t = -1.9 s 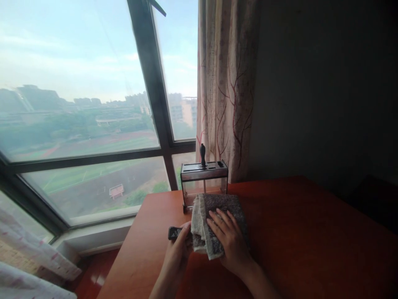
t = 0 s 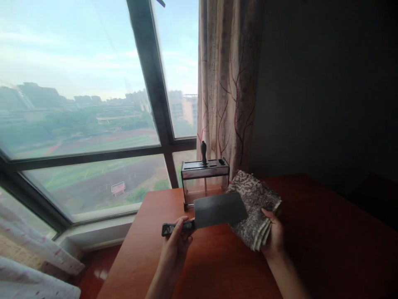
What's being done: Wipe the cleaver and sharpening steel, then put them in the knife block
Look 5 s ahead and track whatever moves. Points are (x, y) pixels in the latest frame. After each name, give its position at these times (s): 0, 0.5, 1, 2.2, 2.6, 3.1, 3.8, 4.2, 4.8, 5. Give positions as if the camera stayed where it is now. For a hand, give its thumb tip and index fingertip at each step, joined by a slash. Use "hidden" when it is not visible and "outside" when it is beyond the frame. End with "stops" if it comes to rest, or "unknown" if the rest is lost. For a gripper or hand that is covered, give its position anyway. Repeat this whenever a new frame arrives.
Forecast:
black-handled steel cleaver: (206, 215) (219, 221) (215, 217) (208, 215) (209, 214) (217, 220) (216, 225) (213, 223) (211, 222) (212, 227)
gray mottled cloth: (254, 210) (225, 232) (245, 218) (235, 222) (247, 213) (249, 211) (241, 205) (233, 212) (228, 211) (233, 222)
left hand: (185, 222)/(186, 219) (192, 226)/(195, 224) (187, 224)/(190, 225) (177, 225)/(181, 219) (186, 225)/(190, 224) (195, 228)/(198, 225) (196, 228)/(198, 222) (196, 226)/(197, 221) (191, 225)/(193, 219) (192, 228)/(194, 221)
right hand: (261, 209)/(253, 202) (239, 222)/(223, 211) (263, 209)/(242, 201) (252, 208)/(235, 205) (257, 207)/(246, 199) (258, 207)/(245, 201) (241, 226)/(233, 201) (240, 224)/(227, 199) (226, 238)/(218, 207) (224, 225)/(220, 195)

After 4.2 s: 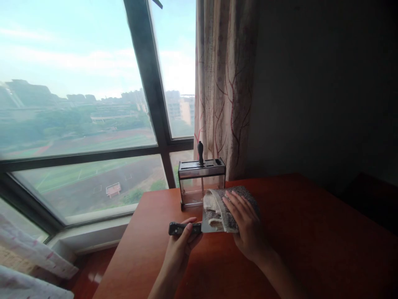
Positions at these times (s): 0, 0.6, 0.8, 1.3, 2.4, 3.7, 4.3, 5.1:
black-handled steel cleaver: (210, 222) (208, 221) (209, 225) (209, 231) (209, 228) (211, 232) (206, 225) (202, 221)
gray mottled cloth: (229, 210) (225, 210) (229, 220) (221, 232) (223, 220) (225, 225) (242, 222) (249, 219)
left hand: (193, 225)/(194, 220) (188, 224)/(190, 218) (189, 227)/(191, 220) (191, 230)/(193, 224) (189, 225)/(189, 220) (192, 227)/(190, 223) (187, 223)/(187, 221) (178, 221)/(180, 217)
right hand: (236, 222)/(224, 198) (223, 235)/(215, 206) (220, 223)/(217, 194) (205, 229)/(214, 212) (205, 225)/(205, 196) (210, 230)/(214, 210) (224, 223)/(228, 211) (237, 213)/(233, 198)

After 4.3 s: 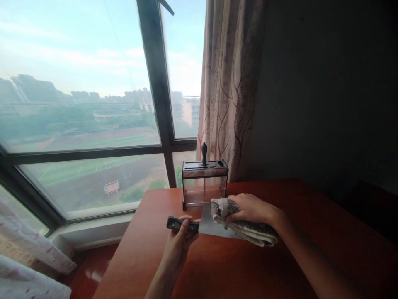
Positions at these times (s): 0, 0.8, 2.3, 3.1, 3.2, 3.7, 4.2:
black-handled steel cleaver: (208, 224) (203, 220) (204, 214) (206, 210) (209, 209) (216, 210) (214, 210)
gray mottled cloth: (243, 222) (250, 220) (238, 211) (230, 213) (233, 209) (222, 215) hidden
left hand: (190, 221)/(189, 220) (180, 218)/(182, 215) (183, 219)/(194, 223) (187, 220)/(196, 221) (190, 221)/(201, 220) (201, 227)/(205, 228) (199, 225)/(201, 220)
right hand: (226, 223)/(229, 211) (238, 213)/(234, 199) (240, 196)/(237, 195) (242, 201)/(233, 197) (247, 200)/(236, 194) (231, 207)/(222, 206) unknown

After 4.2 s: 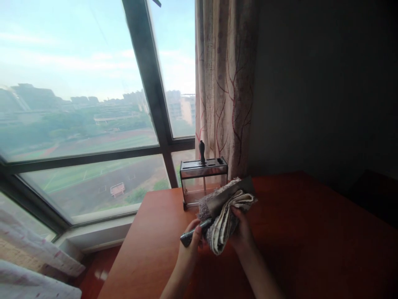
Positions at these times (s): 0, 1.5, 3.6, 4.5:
gray mottled cloth: hidden (242, 216) (211, 227) (219, 215)
left hand: (200, 226)/(202, 221) (191, 223)/(200, 232) (189, 220)/(188, 209) (202, 226)/(199, 211)

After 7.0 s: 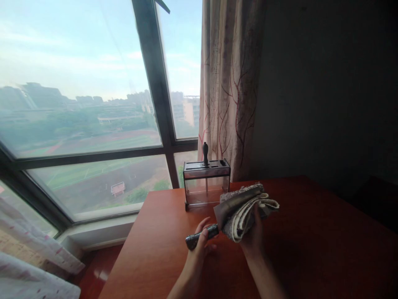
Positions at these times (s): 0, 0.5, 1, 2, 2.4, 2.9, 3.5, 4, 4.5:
black-handled steel cleaver: (225, 215) (220, 213) (219, 212) (221, 212) (220, 212) (218, 210) (214, 208) (201, 213) (191, 207)
gray mottled cloth: (246, 211) (221, 221) (222, 218) (232, 215) (218, 222) (216, 220) (213, 218) (197, 221) (180, 212)
left hand: (206, 228)/(208, 219) (205, 228)/(207, 219) (203, 226)/(202, 214) (204, 227)/(203, 215) (203, 227)/(204, 219) (197, 224)/(195, 215) (178, 227)/(197, 218) (188, 226)/(190, 210) (167, 206)/(174, 196)
right hand: (254, 204)/(243, 198) (225, 215)/(219, 212) (230, 211)/(223, 207) (237, 209)/(229, 205) (223, 216)/(219, 213) (229, 216)/(227, 207) (232, 212)/(232, 202) (220, 222)/(216, 210) (214, 224)/(209, 217)

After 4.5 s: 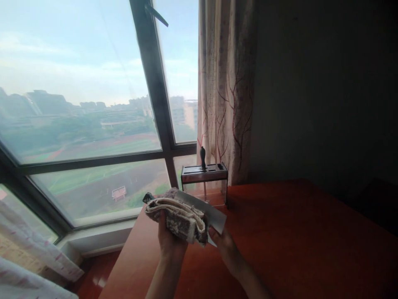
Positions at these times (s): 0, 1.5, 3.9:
black-handled steel cleaver: (188, 211) (192, 223) (196, 223)
gray mottled cloth: (178, 217) (164, 220) (165, 223)
left hand: (165, 211)/(172, 200) (161, 217)/(163, 207) (157, 217)/(160, 210)
right hand: (211, 228)/(206, 221) (215, 237)/(212, 243) (228, 230)/(225, 230)

